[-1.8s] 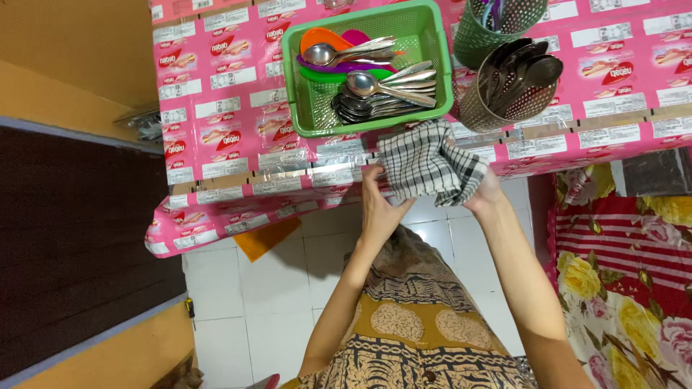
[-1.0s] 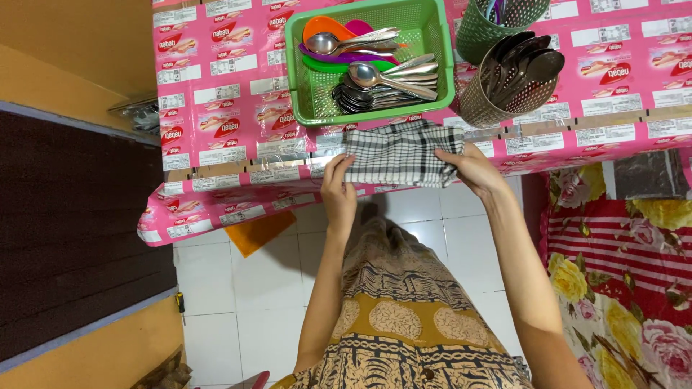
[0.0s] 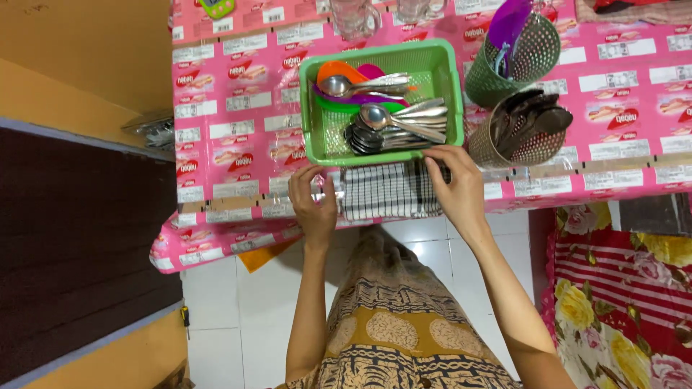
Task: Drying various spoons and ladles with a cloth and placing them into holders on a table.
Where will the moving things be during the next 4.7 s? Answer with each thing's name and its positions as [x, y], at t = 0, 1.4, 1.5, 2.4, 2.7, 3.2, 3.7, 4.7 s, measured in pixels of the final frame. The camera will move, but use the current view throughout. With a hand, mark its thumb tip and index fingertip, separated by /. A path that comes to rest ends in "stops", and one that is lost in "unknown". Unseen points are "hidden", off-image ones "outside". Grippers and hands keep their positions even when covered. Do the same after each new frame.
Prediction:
purple plastic rice spoon: [351, 98] [351, 98] [351, 98] [356, 119] [359, 117] [354, 113] [349, 110] [371, 170]
green plastic rice spoon: [346, 107] [346, 107] [346, 107] [353, 136] [352, 137] [356, 126] [354, 125] [351, 121]
left hand: [330, 177]/[321, 169] [320, 100]/[320, 99] [319, 99]/[320, 99] [329, 131]/[329, 129] [330, 136]/[332, 133] [332, 135]/[327, 125] [326, 124]/[322, 116] [386, 192]/[390, 186]
right hand: [429, 161]/[428, 151] [344, 103]/[346, 93] [344, 104]/[346, 94] [356, 132]/[359, 121] [357, 133]/[361, 125] [368, 110]/[370, 99] [369, 105]/[370, 99] [396, 196]/[395, 182]

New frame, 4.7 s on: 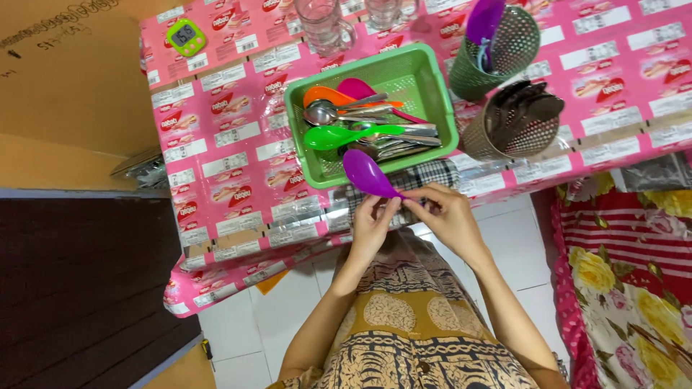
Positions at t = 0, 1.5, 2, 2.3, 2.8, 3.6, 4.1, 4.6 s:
black and white checkered cloth: [403, 188] [401, 208] [401, 202] [401, 195] [405, 206] [407, 201] [408, 204] [410, 206]
purple plastic rice spoon: [376, 182] [411, 190] [422, 179] [409, 203] [388, 220] [392, 218] [400, 207] [397, 207]
left hand: [396, 201]/[398, 194] [407, 220]/[416, 222] [413, 227]/[418, 232] [405, 236]/[408, 248] [379, 239]/[369, 251] [384, 232]/[372, 242] [387, 225]/[395, 240] [388, 227]/[391, 241]
right hand: [409, 205]/[405, 192] [461, 190]/[425, 191] [418, 202]/[417, 211] [423, 182]/[434, 197] [428, 201]/[416, 191] [423, 199]/[410, 192] [418, 197]/[432, 184] [406, 205]/[412, 201]

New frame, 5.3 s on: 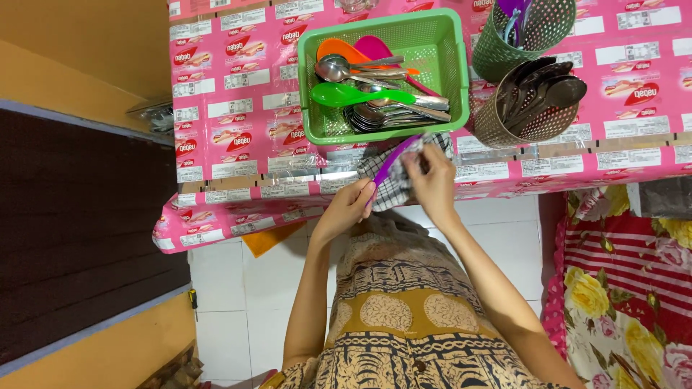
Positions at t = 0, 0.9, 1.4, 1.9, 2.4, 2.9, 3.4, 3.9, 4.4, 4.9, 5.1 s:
black and white checkered cloth: [402, 170] [402, 174] [398, 160] [390, 152] [388, 149] [389, 150] [389, 158] [382, 156] [388, 154] [385, 164] [392, 158]
purple plastic rice spoon: [388, 164] [409, 138] [436, 116] [415, 86] [435, 95] [411, 103] [403, 110] [378, 105] [387, 103] [390, 96] [418, 101]
left hand: [373, 184]/[372, 202] [384, 163]/[387, 187] [376, 165]/[385, 182] [358, 166]/[357, 141] [355, 162]/[360, 136] [357, 165]/[363, 170] [349, 169]/[358, 171] [339, 162]/[346, 157] [352, 159]/[347, 147] [352, 156]/[355, 148] [367, 161]/[370, 150]
right hand: [405, 156]/[410, 152] [416, 180]/[420, 181] [413, 152]/[408, 146] [376, 150]/[377, 150] [372, 147]/[370, 143] [376, 149]/[372, 148] [375, 151]/[370, 149] [395, 143]/[385, 142] [386, 150]/[386, 151] [410, 153]/[422, 143] [422, 140]/[419, 135]

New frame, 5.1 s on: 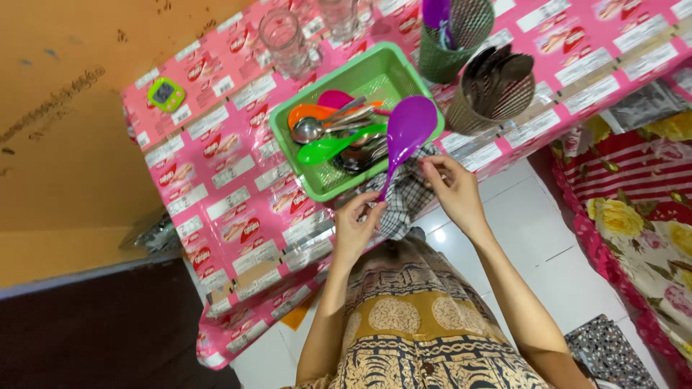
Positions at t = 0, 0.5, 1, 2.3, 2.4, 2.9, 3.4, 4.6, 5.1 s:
purple plastic rice spoon: [407, 135] [464, 78] outside outside outside outside [484, 1] outside [459, 11]
left hand: [384, 206]/[382, 195] [426, 152]/[424, 139] [475, 60]/[464, 43] [468, 18]/outside [463, 19]/outside [460, 21]/[450, 9] [450, 17]/outside [439, 33]/[445, 17] [429, 42]/[428, 18]
right hand: [427, 168]/[422, 163] [499, 82]/[486, 86] outside outside/[520, 1] outside outside [504, 1]/[510, 4] outside [491, 1]/outside

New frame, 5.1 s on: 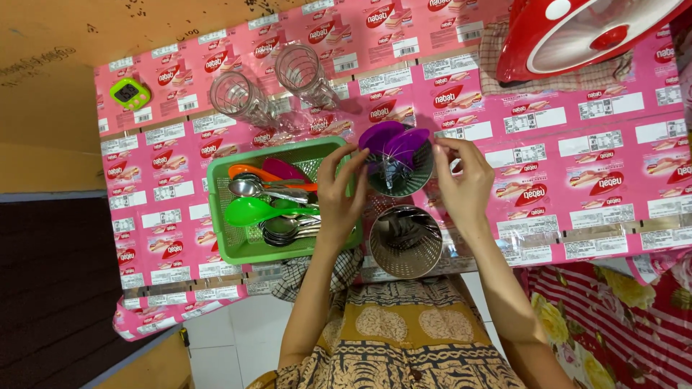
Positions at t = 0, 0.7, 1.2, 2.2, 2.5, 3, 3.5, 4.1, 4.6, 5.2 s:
black and white checkered cloth: [311, 276] [311, 276] [311, 276] [311, 276] [311, 276] [311, 276] [311, 276] [311, 276] [327, 272] [325, 279]
purple plastic rice spoon: [404, 146] [420, 146] stops
green plastic rice spoon: [258, 211] [258, 211] [258, 211] [258, 211] [244, 213] [241, 208] [240, 249] [260, 269] [250, 266] [284, 280]
left hand: [364, 168]/[364, 151] [359, 204]/[348, 173] [342, 226]/[340, 197] [250, 228]/[245, 219] [239, 227]/[235, 224] [223, 241]/[197, 230] [261, 274]/[266, 267] [263, 300]/[273, 298] [255, 297]/[262, 299] [277, 315]/[287, 317]
right hand: [438, 147]/[441, 141] [448, 189]/[448, 168] [438, 240]/[441, 224] [298, 252]/[302, 242] [269, 228]/[271, 216] [269, 236]/[271, 227] [259, 292]/[260, 280] [306, 302]/[318, 293] [289, 282]/[314, 274] [343, 284]/[325, 272]

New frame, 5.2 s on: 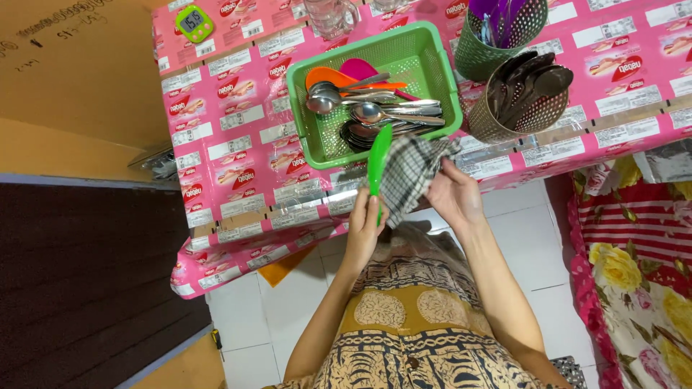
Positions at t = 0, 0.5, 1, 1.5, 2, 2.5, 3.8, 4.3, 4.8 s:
green plastic rice spoon: [377, 163] [414, 162] [436, 143] [425, 157] [417, 158] [402, 159] [394, 165] [394, 173] [378, 208]
left hand: [374, 197]/[382, 201] [403, 198]/[411, 205] [420, 193]/[427, 194] [406, 204]/[413, 215] [397, 197]/[399, 208] [385, 201]/[397, 210] [380, 205]/[393, 208] [374, 209]/[373, 189] [384, 208]/[382, 205]
right hand: [444, 157]/[422, 147] [451, 162]/[431, 158] [434, 163]/[429, 163] [443, 167]/[471, 143] [409, 189]/[417, 182] [399, 187]/[401, 180] [395, 189]/[399, 182] [455, 165]/[455, 162] [391, 186]/[377, 175]

